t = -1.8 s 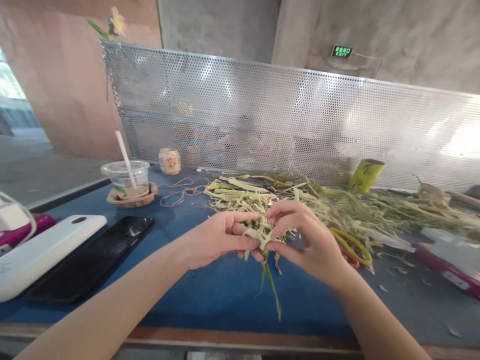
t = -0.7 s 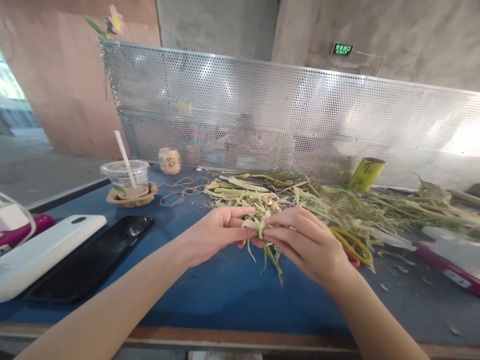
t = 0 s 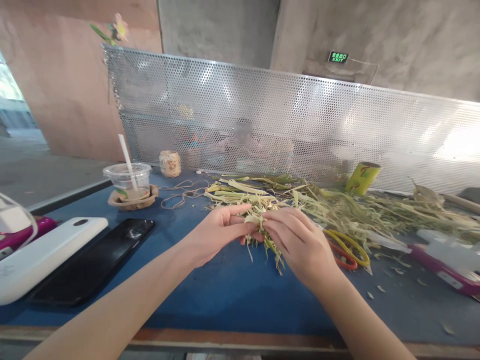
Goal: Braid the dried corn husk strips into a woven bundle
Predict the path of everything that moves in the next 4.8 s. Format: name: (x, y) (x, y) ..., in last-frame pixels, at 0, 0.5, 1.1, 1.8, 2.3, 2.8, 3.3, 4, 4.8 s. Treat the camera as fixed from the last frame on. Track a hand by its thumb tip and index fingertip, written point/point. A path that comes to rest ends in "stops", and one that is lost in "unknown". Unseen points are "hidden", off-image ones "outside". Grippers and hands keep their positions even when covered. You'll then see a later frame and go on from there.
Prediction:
left hand: (261, 223)/(251, 203) (256, 217)/(252, 205) (259, 227)/(247, 198) (265, 234)/(247, 198) (259, 218)/(253, 199) (260, 219)/(252, 202) (262, 232)/(242, 193) (257, 228)/(250, 189) (260, 227)/(256, 199)
right hand: (273, 227)/(260, 226) (273, 234)/(259, 230) (273, 233)/(258, 228) (273, 225)/(264, 224) (275, 230)/(266, 227) (272, 232)/(261, 227) (271, 235)/(259, 225) (268, 228)/(258, 226) (270, 228)/(267, 233)

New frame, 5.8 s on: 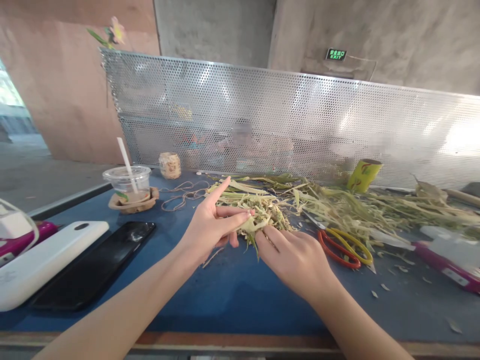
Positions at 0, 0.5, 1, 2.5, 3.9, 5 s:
braided corn husk strips: (252, 225) (250, 219) (257, 219) (263, 221) (258, 220) (264, 228)
left hand: (251, 210)/(227, 179) (245, 204)/(223, 173) (251, 212)/(230, 181) (251, 212)/(226, 171) (257, 220)/(226, 181) (264, 230)/(244, 187)
right hand: (268, 236)/(263, 242) (264, 223)/(252, 222) (257, 222)/(252, 226) (258, 223)/(254, 227) (258, 224)/(254, 208) (266, 224)/(266, 236)

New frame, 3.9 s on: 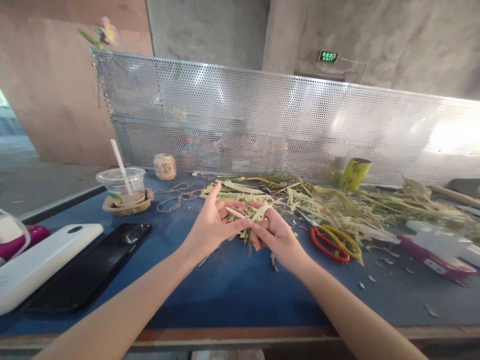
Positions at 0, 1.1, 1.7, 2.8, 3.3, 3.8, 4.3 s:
braided corn husk strips: (251, 219) (257, 226) (260, 230) (258, 225) (258, 222) (261, 225) (256, 224)
left hand: (250, 219)/(221, 181) (257, 228)/(238, 187) (256, 224)/(235, 185) (251, 224)/(240, 178) (254, 228)/(222, 176) (253, 240)/(218, 194) (259, 232)/(223, 183)
right hand: (251, 222)/(248, 207) (259, 222)/(260, 234) (262, 218)/(267, 243) (252, 227)/(253, 226) (256, 222)/(258, 225) (255, 223)/(261, 226) (257, 219)/(247, 229)

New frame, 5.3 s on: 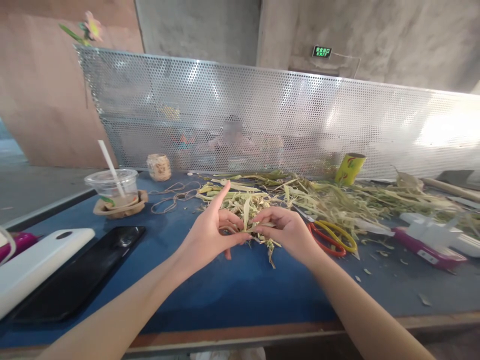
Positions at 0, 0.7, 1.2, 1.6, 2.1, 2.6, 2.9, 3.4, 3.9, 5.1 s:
left hand: (252, 234)/(227, 182) (254, 237)/(241, 200) (248, 221)/(230, 188) (250, 221)/(218, 179) (249, 222)/(221, 193) (250, 225)/(221, 183) (249, 227)/(224, 183) (247, 223)/(216, 188) (249, 231)/(218, 193) (251, 231)/(218, 199)
right hand: (254, 229)/(254, 223) (257, 222)/(259, 218) (250, 232)/(254, 208) (256, 222)/(258, 215) (249, 235)/(242, 235) (250, 229)/(260, 233) (250, 221)/(265, 229) (255, 232)/(252, 227) (252, 236)/(242, 240) (261, 231)/(252, 229)

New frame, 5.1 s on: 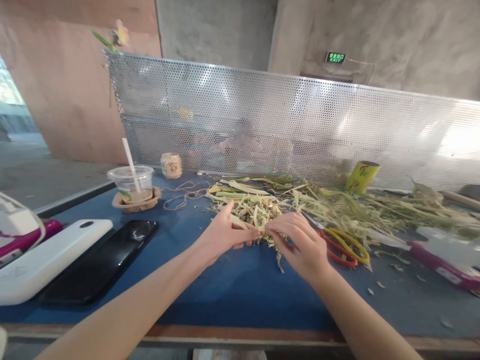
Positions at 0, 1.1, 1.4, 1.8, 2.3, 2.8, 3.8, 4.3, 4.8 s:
left hand: (263, 233)/(229, 200) (260, 226)/(242, 201) (264, 229)/(244, 202) (263, 228)/(243, 204) (260, 226)/(241, 203) (263, 245)/(246, 199) (262, 233)/(232, 189) (261, 232)/(231, 176) (262, 227)/(232, 168)
right hand: (273, 233)/(265, 231) (261, 233)/(267, 202) (263, 227)/(261, 219) (269, 230)/(265, 238) (264, 236)/(267, 242) (264, 238)/(268, 243) (264, 235)/(274, 244) stops

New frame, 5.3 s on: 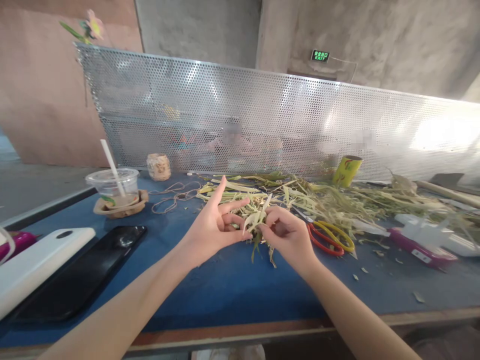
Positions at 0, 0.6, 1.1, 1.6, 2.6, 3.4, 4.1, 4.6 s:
left hand: (252, 232)/(219, 177) (251, 227)/(234, 186) (250, 227)/(244, 190) (248, 223)/(238, 186) (255, 233)/(240, 187) (258, 230)/(243, 191) (252, 227)/(236, 183) (253, 238)/(234, 181)
right hand: (262, 225)/(272, 234) (259, 227)/(263, 239) (255, 237)/(251, 241) (258, 236)/(263, 245) (260, 238)/(265, 248) (256, 227)/(255, 234) (250, 229)/(253, 230) (247, 237)/(253, 241)

